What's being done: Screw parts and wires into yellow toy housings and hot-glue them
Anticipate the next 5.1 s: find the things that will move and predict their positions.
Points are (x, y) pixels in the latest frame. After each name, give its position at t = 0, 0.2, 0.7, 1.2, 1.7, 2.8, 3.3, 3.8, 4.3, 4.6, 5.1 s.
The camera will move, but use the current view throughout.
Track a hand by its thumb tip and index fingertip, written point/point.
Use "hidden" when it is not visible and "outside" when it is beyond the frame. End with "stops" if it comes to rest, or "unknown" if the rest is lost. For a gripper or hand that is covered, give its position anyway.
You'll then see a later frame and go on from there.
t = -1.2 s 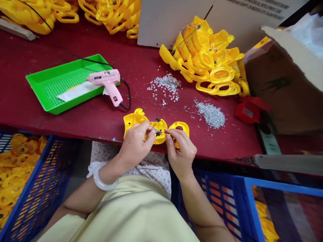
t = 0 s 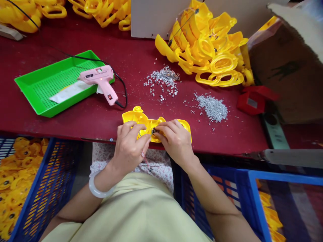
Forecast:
grey electric screwdriver: (293, 157) (293, 157) (293, 157) (293, 157) (293, 157) (293, 157) (293, 157) (288, 170) (277, 198) (240, 214) (234, 216)
left hand: (147, 137)/(150, 138) (147, 137)/(149, 138) (146, 138)/(149, 138) (151, 140)/(150, 135) (152, 141)/(150, 134) (124, 90)/(102, 70) (150, 92)/(154, 92) (158, 87)/(163, 87) (169, 162)/(168, 160) (163, 164)/(164, 161) (164, 164)/(165, 163)
right hand: (156, 132)/(155, 130) (157, 132)/(154, 131) (159, 136)/(156, 133) (158, 142)/(156, 135) (156, 131)/(162, 125) (173, 136)/(178, 118) unknown

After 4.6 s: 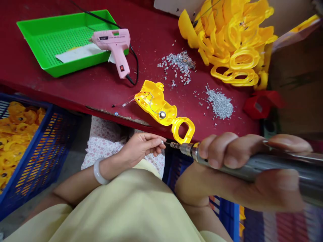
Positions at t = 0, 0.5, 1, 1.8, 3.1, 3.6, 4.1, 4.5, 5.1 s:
yellow toy housing half with loop handle: (164, 112) (164, 112) (164, 112) (168, 113) (170, 111) (167, 111) (167, 111) (167, 111) (171, 115)
grey electric screwdriver: (257, 168) (251, 169) (264, 163) (265, 101) outside outside (304, 165) (271, 163) (279, 142)
left hand: (166, 140)/(165, 140) (167, 140)/(166, 142) (166, 134)/(169, 137) (164, 117)/(175, 98) (167, 115)/(172, 100) (172, 82)/(174, 84) (178, 127)/(173, 130) (169, 133)/(165, 134) (170, 124)/(182, 103)
right hand: (275, 159)/(284, 147) (269, 171)/(275, 155) (292, 165)/(304, 145) (233, 91)/(245, 83) (314, 127)/outside (289, 154)/(285, 135) outside unknown

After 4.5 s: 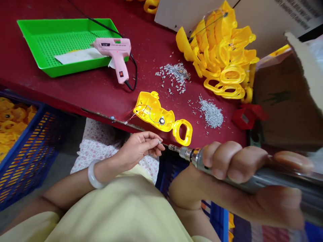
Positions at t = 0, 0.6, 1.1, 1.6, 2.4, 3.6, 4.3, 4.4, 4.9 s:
grey electric screwdriver: (255, 174) (262, 154) (243, 131) (228, 128) (281, 168) (279, 168) (307, 159) (314, 149) outside
left hand: (164, 140)/(160, 141) (165, 131)/(177, 112) (162, 127)/(171, 107) (162, 126)/(171, 108) (156, 125)/(160, 124) (164, 94)/(162, 97) (160, 104)/(163, 104) (160, 105)/(161, 107) (165, 102)/(165, 104)
right hand: (286, 188)/(301, 166) (279, 156)/(299, 138) (218, 123)/(230, 111) (204, 121)/(209, 117) (280, 157)/(300, 152) (263, 159)/(279, 148) (266, 142)/(278, 137) (277, 133)/(288, 130) (285, 123)/(292, 123)

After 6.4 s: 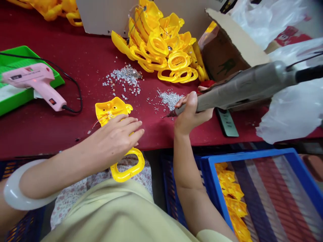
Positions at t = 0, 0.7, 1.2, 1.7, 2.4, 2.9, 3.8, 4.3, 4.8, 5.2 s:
yellow toy housing half with loop handle: (119, 134) (110, 140) (110, 140) (121, 138) (119, 135) (121, 135) (124, 135) (124, 135) (126, 134) (121, 136)
grey electric screwdriver: (237, 91) hidden hidden (171, 172) (167, 130) (162, 88) (146, 82) (141, 82) (152, 63) (201, 139)
small round electronic component with thin wires: hidden (108, 141) (108, 141) (112, 139) (116, 136) (117, 136) (120, 136) (121, 136) (120, 137) (118, 137)
left hand: (135, 140)/(141, 135) (127, 160)/(131, 160) (122, 164)/(127, 163) (120, 128)/(108, 114) (105, 114)/(107, 114) (110, 117)/(112, 117) (115, 119)/(113, 118) (114, 118)/(113, 118) (113, 113)/(115, 117) (111, 111)/(110, 109)

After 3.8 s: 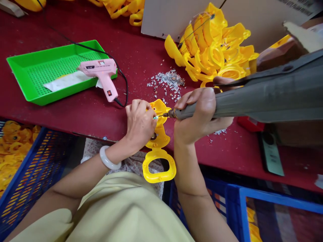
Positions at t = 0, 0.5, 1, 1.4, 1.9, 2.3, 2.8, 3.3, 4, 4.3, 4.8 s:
yellow toy housing half with loop handle: (158, 136) (159, 136) (161, 136) (157, 136) (165, 135) (166, 134) (168, 133) (168, 132) (171, 132) (168, 132) (167, 131)
grey electric screwdriver: (250, 99) (240, 98) (266, 81) (313, 180) (301, 171) outside stops
small round electronic component with thin wires: (153, 136) (154, 137) (154, 137) (153, 137) (165, 137) (166, 135) stops
left hand: (155, 118)/(154, 117) (154, 118)/(154, 117) (157, 113)/(156, 117) (157, 111)/(155, 109) (140, 120)/(146, 108) (141, 126)/(145, 113) (158, 138)/(164, 135) (161, 148)/(162, 147) (169, 143)/(163, 143) (164, 130)/(163, 132) (155, 126)/(157, 128)
right hand: (206, 92)/(210, 81) (196, 92)/(199, 85) (187, 92)/(191, 86) (278, 153)/(302, 142) (277, 166)/(293, 157) (250, 190)/(252, 187) (181, 154)/(179, 152) (183, 147)/(180, 144) (160, 160)/(158, 160) (164, 157)/(162, 156) (169, 155)/(168, 156)

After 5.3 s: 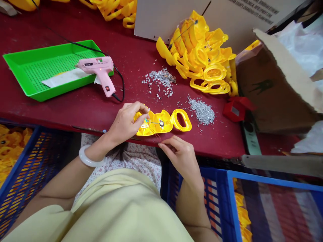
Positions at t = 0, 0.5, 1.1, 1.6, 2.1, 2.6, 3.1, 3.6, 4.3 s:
left hand: (146, 115)/(147, 114) (156, 134)/(153, 133) (156, 134)/(153, 132) (155, 137)/(152, 138) (155, 136)/(153, 137) (154, 133)/(158, 124) (154, 132)/(157, 126) stops
right hand: (160, 143)/(161, 146) (161, 127)/(161, 128) (162, 129)/(164, 132) (174, 120)/(174, 122) (172, 121)/(172, 123) (174, 125)/(169, 121) (175, 126)/(170, 122) (177, 128)/(170, 122) (171, 127)/(161, 126)

